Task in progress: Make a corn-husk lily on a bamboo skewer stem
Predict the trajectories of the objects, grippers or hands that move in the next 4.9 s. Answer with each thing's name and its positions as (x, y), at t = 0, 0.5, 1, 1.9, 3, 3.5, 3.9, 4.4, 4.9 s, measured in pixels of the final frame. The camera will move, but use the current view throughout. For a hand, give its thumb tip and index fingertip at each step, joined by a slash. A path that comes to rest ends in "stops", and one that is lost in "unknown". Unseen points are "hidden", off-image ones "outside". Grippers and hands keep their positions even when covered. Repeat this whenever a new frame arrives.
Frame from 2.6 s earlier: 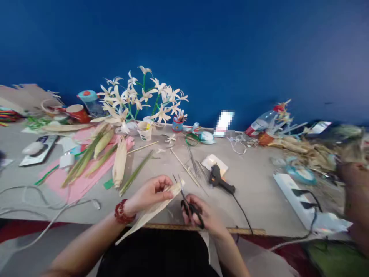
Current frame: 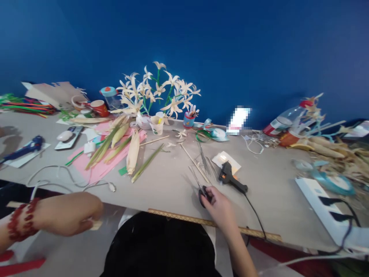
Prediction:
wide dried corn husk: hidden (156, 197) (171, 196) (172, 199) (171, 199) (174, 194) (174, 198) (119, 188) (117, 170)
thin corn husk strip: hidden hidden hidden hidden hidden hidden hidden (235, 184) (193, 196)
right hand: (200, 195)/(204, 194) (204, 203)/(206, 202) (177, 182)/(184, 190) (179, 184)/(182, 192) (180, 187)/(182, 193) (181, 187)/(182, 195) (182, 186)/(182, 193) (249, 176)/(247, 178) (199, 182)/(198, 189)

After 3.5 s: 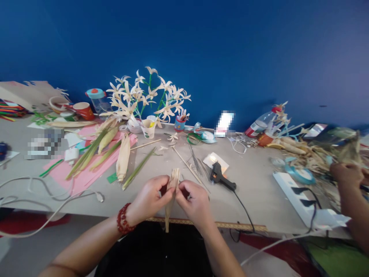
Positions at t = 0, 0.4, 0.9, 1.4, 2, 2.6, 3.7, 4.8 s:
wide dried corn husk: (171, 197) (171, 202) (112, 197) (108, 177) (105, 158) stops
thin corn husk strip: hidden hidden (226, 183) (190, 198) (173, 192) (192, 174) (196, 185) (191, 183)
left hand: (174, 188)/(169, 195) (173, 191)/(170, 197) (117, 179)/(113, 186) unknown
right hand: (178, 190)/(179, 198) (178, 189)/(178, 195) (238, 173)/(236, 176) (195, 183)/(193, 190) (180, 199)/(180, 203) (224, 179)/(224, 172) (184, 185)/(183, 192) (195, 180)/(191, 190)

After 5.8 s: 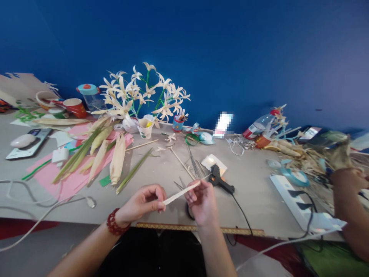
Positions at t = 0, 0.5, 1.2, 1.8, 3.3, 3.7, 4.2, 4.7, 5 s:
thin corn husk strip: (186, 190) (185, 166) (184, 176) (201, 190) (189, 184) (188, 194) (176, 191) (183, 185) (183, 185)
bamboo skewer: (184, 165) (184, 165) (183, 168) (176, 182) (168, 184) (184, 183) (171, 186) (169, 183) (183, 187)
left hand: (165, 204)/(161, 204) (164, 183)/(163, 185) (169, 182)/(166, 187) (175, 186)/(174, 190) (171, 196)/(170, 202) (170, 193)/(167, 198) (170, 199)/(169, 202) (169, 197)/(169, 200) (166, 194)/(165, 198)
right hand: (202, 178)/(193, 186) (188, 172)/(187, 168) (191, 174)/(186, 173) (178, 188)/(176, 197) (176, 194)/(176, 211) (187, 193)/(180, 209) (176, 196)/(178, 215) (173, 197)/(171, 212) (183, 198)/(185, 220)

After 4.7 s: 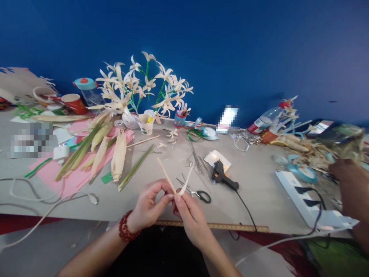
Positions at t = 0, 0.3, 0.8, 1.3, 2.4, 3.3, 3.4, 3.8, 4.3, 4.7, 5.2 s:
thin corn husk strip: (186, 183) (186, 183) (187, 182) (180, 199) (180, 195) (179, 206) (181, 207) (199, 198) (180, 199) (191, 197) (193, 189)
bamboo skewer: (172, 186) (189, 193) (178, 182) (181, 191) (188, 191) (180, 200) (186, 202) (190, 194) (187, 196) (191, 191) (180, 191)
left hand: (172, 195)/(171, 198) (169, 192)/(168, 197) (176, 193)/(176, 195) (174, 193)/(174, 198) (167, 189)/(168, 193) (172, 201)/(169, 205) (172, 202)/(169, 205) (172, 197)/(170, 199) (169, 195)/(167, 198) (169, 199)/(177, 189) (179, 200)/(180, 203)
right hand: (176, 196)/(174, 210) (187, 197)/(189, 219) (180, 192)/(176, 204) (184, 195)/(189, 216) (189, 193)/(192, 215) (184, 202)/(188, 226) (188, 203)/(193, 228) (194, 200)/(187, 215) (190, 198)/(193, 219) (193, 197)/(194, 217) (184, 201)/(183, 218)

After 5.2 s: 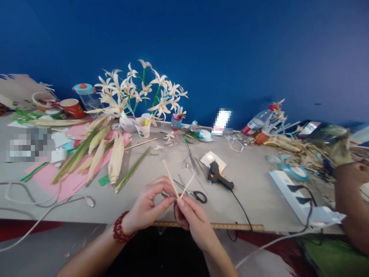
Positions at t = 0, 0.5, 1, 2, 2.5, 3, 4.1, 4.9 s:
thin corn husk strip: (187, 187) (190, 189) (187, 184) (188, 192) (182, 191) (193, 188) (171, 207) (185, 194)
bamboo skewer: (175, 189) (176, 188) (175, 186) (170, 188) (185, 183) (172, 184) (172, 197) (168, 192)
left hand: (174, 198)/(174, 201) (172, 199)/(171, 203) (171, 198)/(171, 203) (171, 193)/(170, 200) (163, 188)/(164, 194) (174, 194)/(176, 198) (167, 204)/(166, 207) (169, 200)/(166, 203)
right hand: (178, 198)/(178, 216) (180, 197)/(177, 213) (176, 197)/(175, 210) (174, 197)/(178, 215) (186, 192)/(184, 208) (175, 199)/(174, 205) (176, 203)/(182, 227) (171, 200)/(173, 220)

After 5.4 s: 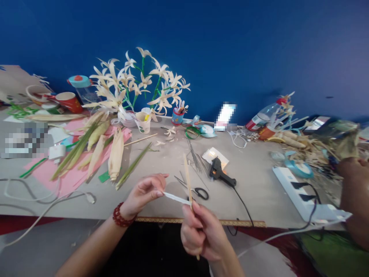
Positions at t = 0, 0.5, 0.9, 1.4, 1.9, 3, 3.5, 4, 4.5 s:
black-handled scissors: (191, 191) (191, 191) (191, 191) (191, 191) (191, 191) (191, 191) (190, 190) (192, 193) (186, 196)
thin corn husk strip: (178, 199) (181, 193) (175, 182) (174, 197) (172, 175) (186, 181) (172, 194) (166, 184) (169, 180)
bamboo skewer: (191, 202) (190, 188) (165, 188) (191, 200) (199, 172) (200, 180) stops
left hand: (162, 193)/(161, 197) (166, 193)/(165, 196) (168, 198)/(166, 200) (154, 191)/(153, 195) (152, 181)/(151, 186) (164, 189)/(163, 192) (160, 179)/(159, 181) (160, 173)/(158, 174) (169, 177)/(167, 183)
right hand: (193, 200)/(196, 225) (208, 203)/(184, 210) (172, 196)/(174, 215) (194, 197)/(199, 222) (204, 188)/(199, 182) (180, 185)/(180, 188) (184, 197)/(185, 191) (199, 197)/(200, 198) (187, 208)/(187, 201)

